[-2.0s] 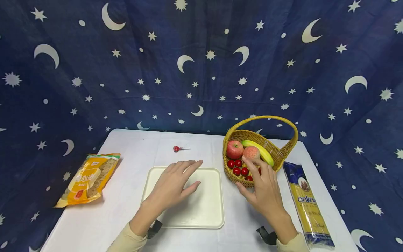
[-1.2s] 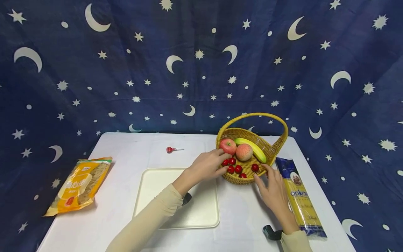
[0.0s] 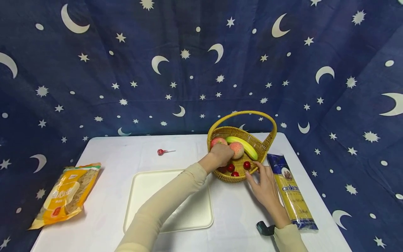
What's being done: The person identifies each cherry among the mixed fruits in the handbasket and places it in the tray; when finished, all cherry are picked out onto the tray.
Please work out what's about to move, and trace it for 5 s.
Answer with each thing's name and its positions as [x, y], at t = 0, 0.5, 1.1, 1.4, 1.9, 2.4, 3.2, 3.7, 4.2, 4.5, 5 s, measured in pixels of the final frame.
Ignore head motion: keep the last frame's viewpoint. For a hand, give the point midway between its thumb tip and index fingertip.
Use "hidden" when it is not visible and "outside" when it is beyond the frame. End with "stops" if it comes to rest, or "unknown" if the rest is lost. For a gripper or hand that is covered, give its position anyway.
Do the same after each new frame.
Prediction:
dark red cherry: hidden hidden hidden [229, 151] [218, 150] [176, 162] [150, 176] [150, 182] hidden hidden hidden
left hand: [228, 160] [227, 161] [233, 159] [233, 154] [222, 152] [180, 163] [154, 177] [155, 184] [164, 170] [182, 158] [222, 150]

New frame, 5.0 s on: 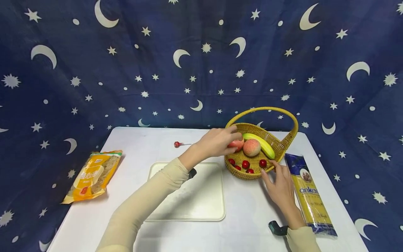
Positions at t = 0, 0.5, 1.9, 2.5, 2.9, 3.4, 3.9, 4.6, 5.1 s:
dark red cherry: [232, 162] [232, 162] hidden [248, 153] [243, 151] [208, 160] [180, 166] [179, 174] [181, 177]
left hand: [239, 146] [250, 155] [237, 163] [250, 158] [247, 156] [211, 163] [182, 170] [181, 177] [183, 179]

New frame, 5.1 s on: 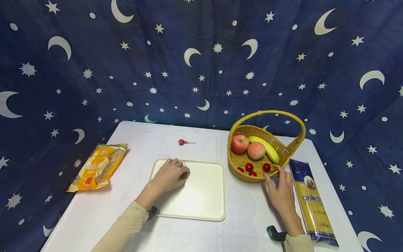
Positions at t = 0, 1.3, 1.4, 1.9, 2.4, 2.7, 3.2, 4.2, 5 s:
dark red cherry: [241, 169] [241, 169] [241, 169] [241, 169] [241, 169] hidden hidden hidden [251, 155]
left hand: [187, 177] [200, 166] [204, 165] [224, 162] [250, 162] [253, 166] [248, 168] [244, 168] [255, 161]

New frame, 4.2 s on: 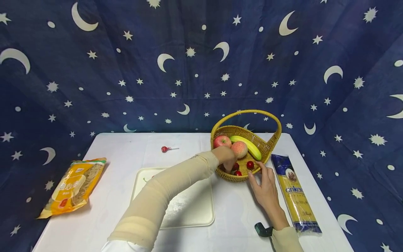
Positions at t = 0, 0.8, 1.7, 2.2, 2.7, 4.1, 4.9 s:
dark red cherry: hidden [233, 154] [201, 159] [187, 164] [184, 171] [184, 174] [185, 176]
left hand: [227, 168] [237, 161] [208, 165] [193, 169] [188, 175] [191, 176] [206, 170]

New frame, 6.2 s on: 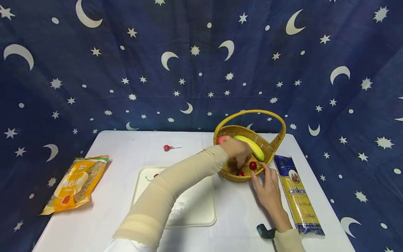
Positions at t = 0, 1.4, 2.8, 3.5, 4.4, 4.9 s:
dark red cherry: hidden hidden [158, 185] [150, 198] hidden hidden
left hand: [242, 167] [243, 167] [163, 187] [154, 201] [203, 179] [244, 169]

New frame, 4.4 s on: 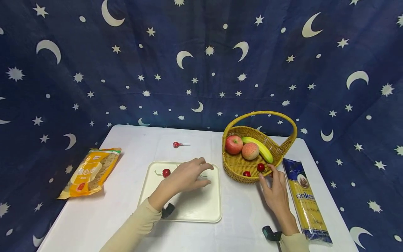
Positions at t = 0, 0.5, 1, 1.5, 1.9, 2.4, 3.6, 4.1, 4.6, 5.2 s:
dark red cherry: [247, 174] hidden hidden hidden [252, 165] [251, 161] [207, 166] [177, 181] [177, 192] [176, 196]
left hand: [212, 177] [253, 169] [266, 165] [268, 166] [255, 170] [256, 167] [212, 171] [183, 185] [181, 197] [187, 197]

